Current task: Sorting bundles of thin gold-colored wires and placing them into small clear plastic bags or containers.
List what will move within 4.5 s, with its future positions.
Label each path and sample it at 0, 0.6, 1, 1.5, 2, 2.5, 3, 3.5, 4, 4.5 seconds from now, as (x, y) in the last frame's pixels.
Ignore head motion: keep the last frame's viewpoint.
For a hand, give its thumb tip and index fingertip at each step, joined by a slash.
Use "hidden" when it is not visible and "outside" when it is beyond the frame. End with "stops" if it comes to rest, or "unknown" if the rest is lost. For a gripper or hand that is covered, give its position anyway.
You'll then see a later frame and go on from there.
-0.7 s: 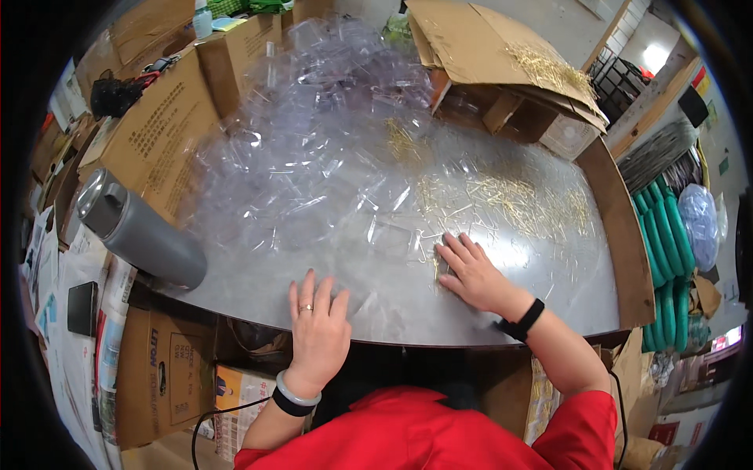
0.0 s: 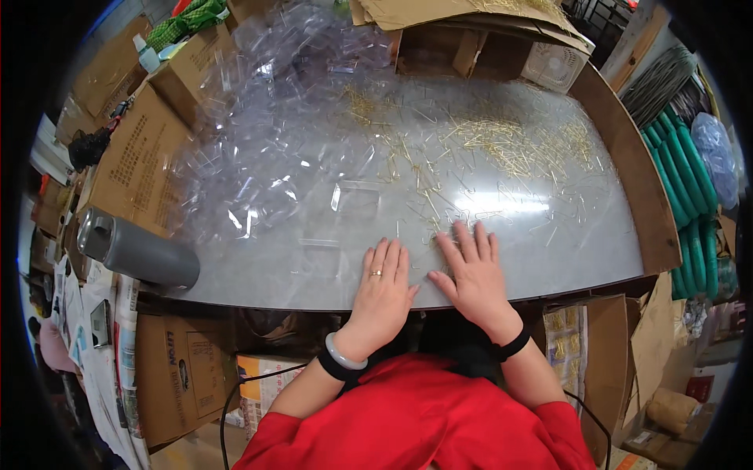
small bunch of thin gold wires: (448, 244) (433, 270) (444, 271) (443, 270) (450, 268) (454, 268) (458, 274) (445, 270) (449, 270) (434, 269)
left hand: (413, 288)/(404, 248) (424, 293)/(412, 239) (432, 290)/(437, 251) (434, 286)/(439, 248) (439, 290)/(440, 255) (453, 292)/(451, 255) (450, 290)/(445, 257) (447, 283)/(422, 234) (447, 287)/(451, 245) (417, 272)/(403, 242)
right hand: (446, 265)/(444, 238) (454, 283)/(442, 262) (461, 276)/(460, 252) (451, 274)/(445, 252) (462, 270)/(457, 250) (441, 219)/(451, 213) (459, 237)/(447, 235) (467, 275)/(459, 248) (459, 265)/(462, 233) (451, 300)/(456, 243)

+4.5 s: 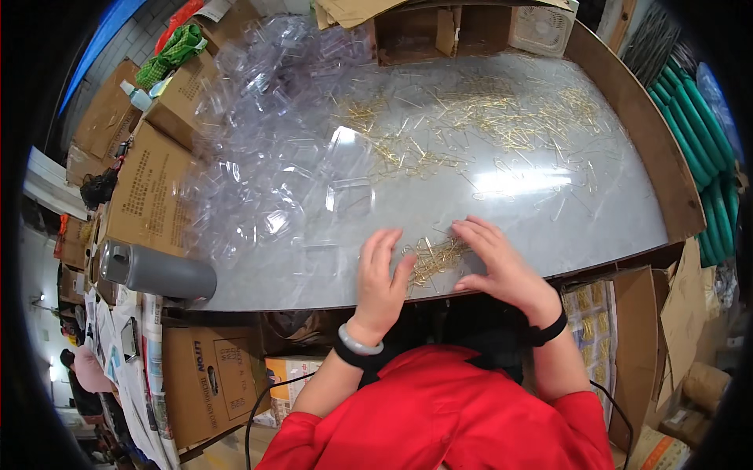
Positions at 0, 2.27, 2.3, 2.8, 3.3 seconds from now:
small bunch of thin gold wires: (434, 257) (466, 257) (464, 257) (463, 247) (464, 250)
left hand: (416, 262)/(400, 233) (458, 276)/(466, 237) (458, 275)/(466, 237) (444, 263)/(464, 237) (462, 276)/(467, 236)
right hand: (457, 288)/(455, 228) (487, 266)/(487, 252) (490, 265)/(491, 251) (461, 299)/(464, 292) (492, 262)/(496, 256)

